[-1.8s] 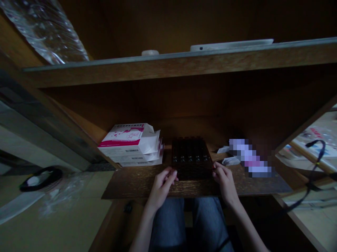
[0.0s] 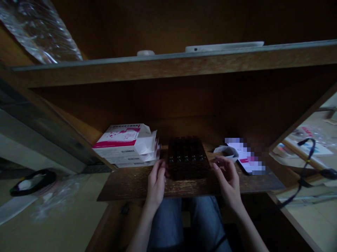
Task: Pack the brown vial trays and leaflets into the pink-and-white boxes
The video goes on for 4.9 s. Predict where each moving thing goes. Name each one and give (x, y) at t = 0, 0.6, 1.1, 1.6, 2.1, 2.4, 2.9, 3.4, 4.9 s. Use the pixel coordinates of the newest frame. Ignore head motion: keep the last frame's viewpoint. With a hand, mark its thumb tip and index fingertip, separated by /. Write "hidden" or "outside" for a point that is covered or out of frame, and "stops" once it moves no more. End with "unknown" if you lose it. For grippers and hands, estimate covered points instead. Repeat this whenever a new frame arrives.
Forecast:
stack of brown vial trays: (187, 150) (187, 150) (187, 151) (186, 147) (188, 145) (189, 142) (193, 138) (194, 139) (191, 142)
left hand: (165, 163)/(167, 161) (182, 162)/(168, 140) (188, 169)/(172, 140) (187, 160)/(171, 136) (189, 155)/(173, 134) (192, 157)/(175, 129) (191, 150)/(167, 121) (193, 154)/(183, 134) (187, 149)/(182, 136)
right hand: (214, 165)/(215, 159) (204, 166)/(204, 147) (201, 169)/(204, 148) (200, 161)/(202, 143) (201, 156)/(203, 139) (212, 150)/(208, 138) (205, 148)/(205, 131) (204, 151)/(209, 133) (216, 139)/(211, 130)

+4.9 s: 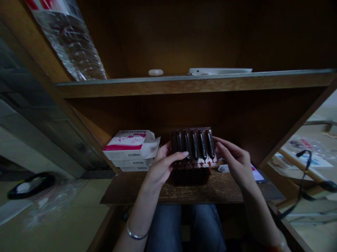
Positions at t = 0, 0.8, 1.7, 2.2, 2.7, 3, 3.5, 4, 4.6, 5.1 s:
stack of brown vial trays: (193, 148) (199, 151) (193, 146) (185, 146) (184, 147) (183, 147) (190, 150) (188, 150) (191, 151) (197, 152)
folded white leaflet: (223, 156) (223, 156) (223, 156) (223, 156) (223, 157) (232, 151) (206, 154) (198, 157) (204, 155) (214, 158)
left hand: (189, 153)/(185, 142) (189, 158)/(197, 148) (189, 146)/(186, 141) (184, 147)/(180, 142) (182, 148)/(178, 143) (183, 149)/(178, 144) (189, 152)/(185, 146) (192, 156)/(184, 147) (194, 153)/(186, 144) (199, 152)/(190, 145)
right hand: (216, 146)/(211, 138) (232, 138)/(205, 139) (210, 151)/(209, 137) (229, 164)/(220, 164) (231, 163)/(227, 161) (237, 150)/(235, 151) (207, 148)/(205, 152) (202, 150)/(217, 137) (198, 158)/(197, 152) (199, 159)/(198, 151)

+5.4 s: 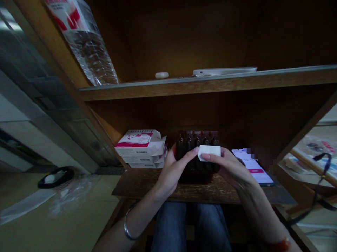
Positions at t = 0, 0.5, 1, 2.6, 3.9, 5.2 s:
stack of brown vial trays: (197, 150) (201, 146) (207, 142) hidden hidden hidden
folded white leaflet: (209, 153) (214, 146) (220, 141) hidden hidden hidden
pink-and-white box: (138, 141) (138, 141) (141, 142) (177, 146) (182, 145) (192, 133)
left hand: (197, 147)/(192, 141) (196, 159)/(186, 130) (151, 154)/(156, 131) (199, 156)/(203, 126) (203, 160)/(201, 129) (188, 131)/(188, 130)
right hand: (200, 155)/(199, 151) (205, 147)/(203, 145) (209, 141)/(208, 140) unknown

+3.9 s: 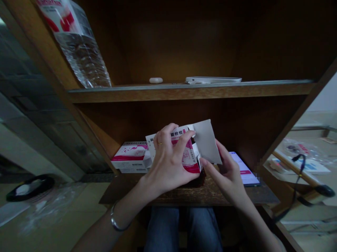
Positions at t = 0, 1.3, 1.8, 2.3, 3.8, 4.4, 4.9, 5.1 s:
pink-and-white box: (175, 149) (185, 137) (184, 143) stops
left hand: (196, 163)/(194, 133) (181, 135)/(182, 134) (180, 139)/(183, 141) (182, 141)/(184, 143) (186, 176)/(184, 155) (185, 174)/(184, 155) (185, 174)/(183, 154) (185, 175)/(181, 154)
right hand: (203, 160)/(210, 135) (193, 134)/(193, 129) unknown

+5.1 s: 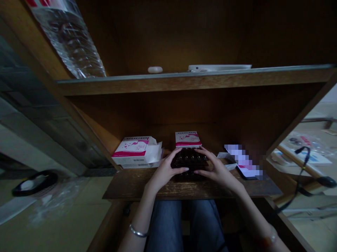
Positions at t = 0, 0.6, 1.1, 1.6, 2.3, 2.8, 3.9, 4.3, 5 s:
stack of brown vial trays: (189, 159) (192, 156) (197, 150) (193, 153) (193, 153) (192, 153) (198, 145) (199, 145) (190, 141)
left hand: (187, 169)/(183, 149) (190, 168)/(178, 152) (192, 157)/(187, 143) (190, 162)/(180, 145) (188, 165)/(180, 146) (187, 160)/(182, 148) (186, 156)/(182, 134) (186, 157)/(173, 127) (178, 144)/(175, 130)
right hand: (197, 171)/(196, 151) (201, 165)/(198, 151) (205, 160)/(206, 140) (200, 168)/(201, 148) (199, 167)/(203, 148) (199, 162)/(201, 150) (207, 156)/(209, 137) (210, 156)/(211, 138) (214, 144)/(209, 129)

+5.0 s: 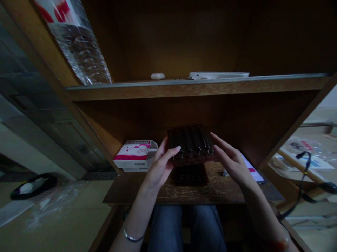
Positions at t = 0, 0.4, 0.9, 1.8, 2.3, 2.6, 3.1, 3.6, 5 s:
stack of brown vial trays: (191, 145) (195, 148) (196, 148) (197, 151) (198, 145) (199, 145) (194, 147) (190, 149) (192, 155)
folded white leaflet: hidden hidden hidden hidden hidden hidden (230, 170) (230, 170) (203, 158)
left hand: (180, 147)/(176, 134) (189, 155)/(178, 131) (192, 163)/(186, 137) (191, 162)/(189, 144) (185, 146)/(175, 131) (194, 148)/(190, 141) (191, 153)/(184, 144) (186, 153)/(181, 145) (190, 160)/(183, 149)
right hand: (215, 148)/(210, 133) (207, 153)/(203, 144) (209, 163)/(212, 140) (225, 143)/(212, 151) (211, 144)/(206, 146) (207, 150)/(204, 141) (226, 146)/(220, 132) (233, 167)/(231, 165) (200, 154)/(200, 150)

